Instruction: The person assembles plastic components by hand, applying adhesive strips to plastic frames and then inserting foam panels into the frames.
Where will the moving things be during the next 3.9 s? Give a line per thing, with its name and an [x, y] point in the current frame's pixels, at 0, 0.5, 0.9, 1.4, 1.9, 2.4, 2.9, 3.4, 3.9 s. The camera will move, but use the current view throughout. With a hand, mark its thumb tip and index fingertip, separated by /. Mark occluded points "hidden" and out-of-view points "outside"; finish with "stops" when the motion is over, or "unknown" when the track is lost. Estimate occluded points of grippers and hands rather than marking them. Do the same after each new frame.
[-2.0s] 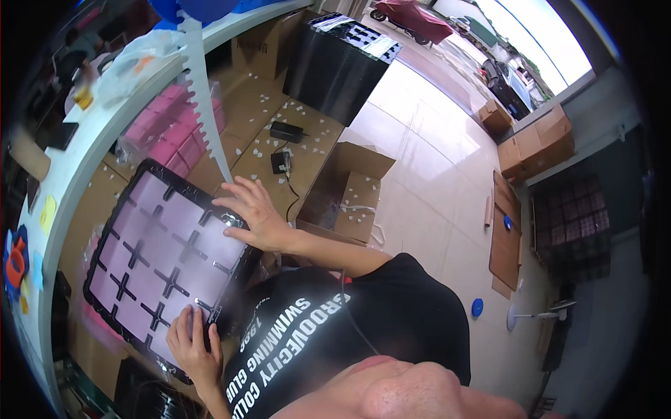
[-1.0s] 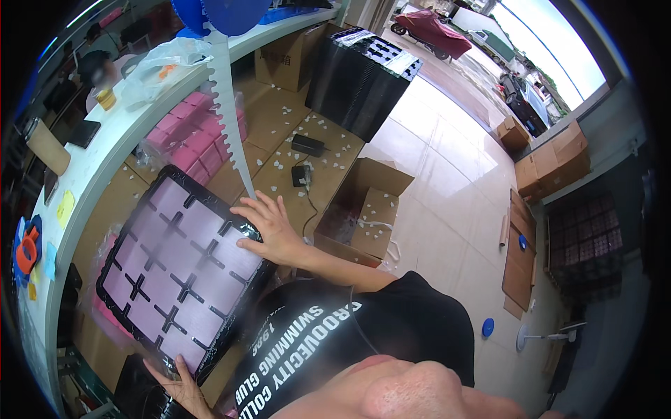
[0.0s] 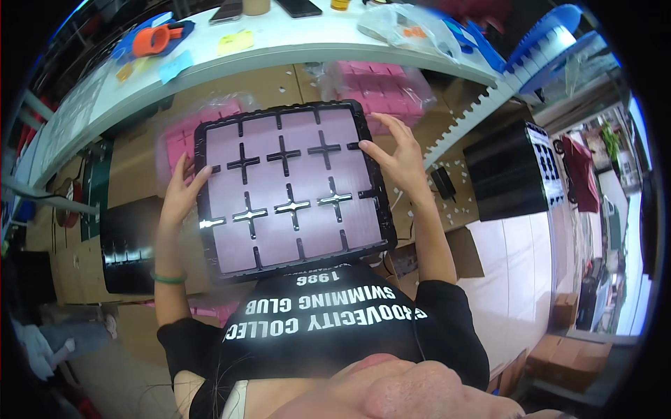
black plastic tray with pink foam lining: [291, 189] [279, 194] [277, 196] [275, 196] [280, 194] [278, 201] [76, 327] [128, 259] [132, 258]
left hand: [210, 174]/[189, 153] [216, 146]/[199, 130] [220, 144]/[201, 122] [218, 202]/[177, 171] [230, 264]/[190, 225] [210, 242]/[194, 224] unknown
right hand: [363, 148]/[377, 117] [334, 124]/[350, 96] [336, 125]/[348, 90] [360, 169]/[376, 125] unknown

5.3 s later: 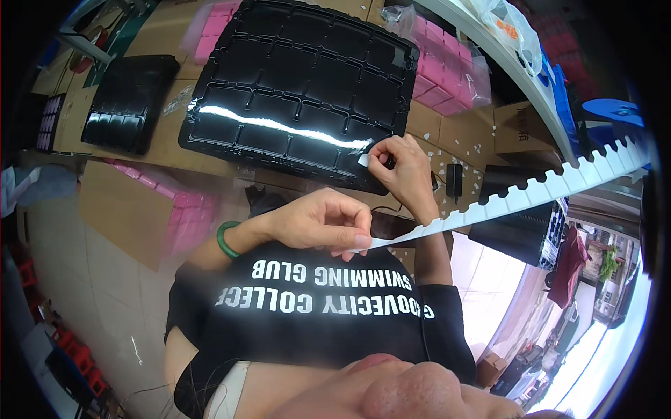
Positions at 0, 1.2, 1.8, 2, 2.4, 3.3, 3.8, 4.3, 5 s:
long white strip of adhesive tabs: [508, 202] [476, 128] [471, 108] [478, 121] [481, 104] [492, 98] [489, 117] [484, 102] [413, 136]
left hand: [364, 238]/[357, 245] [339, 187]/[334, 174] [360, 190]/[355, 158] [358, 189]/[349, 158] [344, 181]/[342, 162] [352, 179]/[348, 152] [353, 195]/[345, 168] [330, 176]/[337, 157] [281, 202]/[300, 208]
right hand: [374, 158]/[376, 156] [372, 156]/[376, 152] [366, 152]/[376, 144] [367, 158]/[373, 151] [366, 146]/[370, 141] [357, 151]/[362, 140] [355, 167]/[360, 159] [358, 170]/[362, 168] [312, 195]/[311, 183]

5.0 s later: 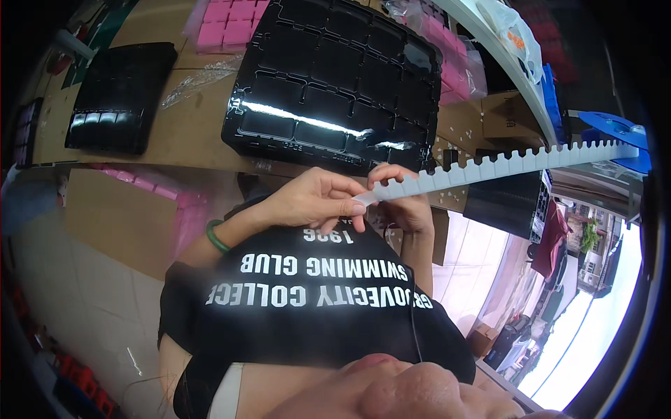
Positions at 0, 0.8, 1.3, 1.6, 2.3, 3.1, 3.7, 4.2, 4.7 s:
long white strip of adhesive tabs: [498, 168] [503, 123] [503, 115] [505, 129] [508, 130] [482, 152] [461, 170] [457, 168] [473, 158]
small white adhesive tab: hidden hidden hidden hidden hidden [358, 155] [275, 119] [275, 124] [350, 132]
left hand: [361, 206]/[370, 209] [384, 214]/[390, 171] [399, 176]/[402, 159] [396, 174]/[393, 157] [395, 176]/[398, 157] [342, 192]/[341, 207] [318, 208]/[313, 218] [315, 204]/[311, 214] [338, 194]/[339, 201]
right hand: [382, 197]/[375, 185] [410, 149]/[414, 143] [404, 140]/[411, 135] [408, 155]/[409, 149] [415, 151]/[415, 145] [364, 149]/[358, 148] [281, 111]/[282, 105] [282, 115]/[285, 110] [362, 130]/[362, 128]

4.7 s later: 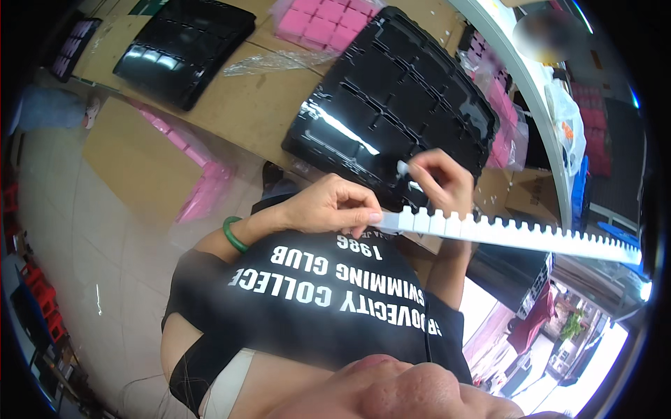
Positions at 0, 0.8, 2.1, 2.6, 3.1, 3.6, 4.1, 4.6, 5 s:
long white strip of adhesive tabs: [503, 233] [506, 258] [506, 239] [511, 250] [521, 243] [518, 252] [519, 221] [545, 177] [550, 141]
small white adhesive tab: [403, 168] [339, 124] hidden hidden hidden hidden hidden hidden hidden
small white adhesive tab: hidden hidden hidden hidden [451, 204] [481, 118] [493, 207] hidden hidden
left hand: [377, 223]/[374, 228] [377, 257]/[379, 253] [385, 225]/[374, 227] [397, 245]/[384, 249] [396, 229]/[382, 234] [387, 236]/[372, 239] [393, 222]/[395, 222] [457, 198]/[451, 189] [466, 139]/[460, 123]
right hand: [414, 170]/[414, 168] [351, 126]/[353, 119] [464, 280]/[467, 279] [413, 238]/[410, 236] [459, 204]/[459, 204] [486, 120]/[487, 118] [501, 209]/[499, 207] [484, 177]/[478, 171] [477, 111]/[479, 111]

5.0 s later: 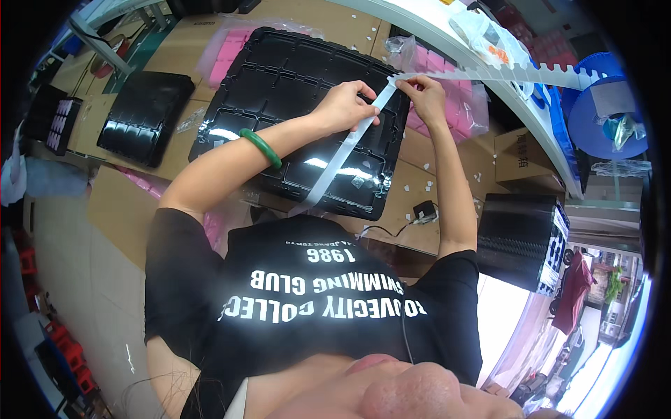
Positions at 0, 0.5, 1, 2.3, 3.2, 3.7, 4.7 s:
long white strip of adhesive tabs: [482, 73] [471, 59] [503, 112] [399, 94] [421, 134] [350, 51] outside
small white adhesive tab: hidden hidden hidden hidden [310, 50] [403, 138] hidden
left hand: [379, 112]/[373, 101] [381, 96]/[382, 88] [364, 104]/[370, 90] [273, 159]/[284, 173] [264, 189]/[271, 205] [244, 127]/[254, 127] [288, 70]/[288, 59]
right hand: [397, 84]/[403, 85] [392, 81]/[401, 80] [390, 109]/[398, 107] [294, 72]/[290, 74] [312, 46]/[319, 46] [409, 132]/[413, 135] [309, 45]/[316, 44]

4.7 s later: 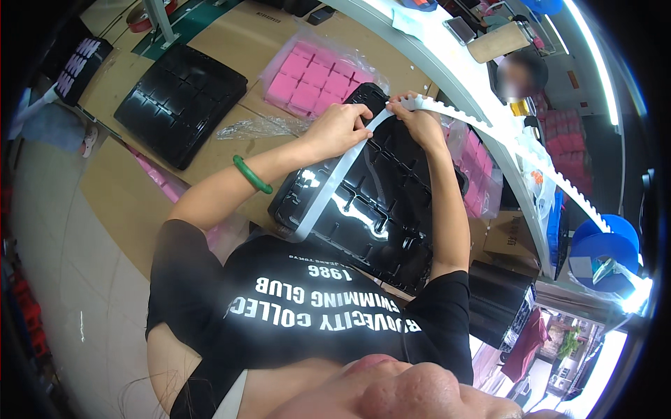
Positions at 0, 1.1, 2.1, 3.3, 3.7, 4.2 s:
long white strip of adhesive tabs: [493, 131] [494, 189] [516, 285] stops
pink slotted foam sheet: hidden hidden hidden [420, 109] [412, 154] [378, 165]
left hand: [369, 133]/[368, 117] [358, 130]/[365, 118] [426, 156]/[425, 153] [451, 150]/[460, 146] [357, 120]/[378, 113] [294, 157]/[310, 150]
right hand: [388, 106]/[393, 106] [393, 128]/[396, 125] [437, 363]/[440, 364] [453, 146]/[476, 137] [444, 204]/[446, 195] [406, 236]/[408, 228]

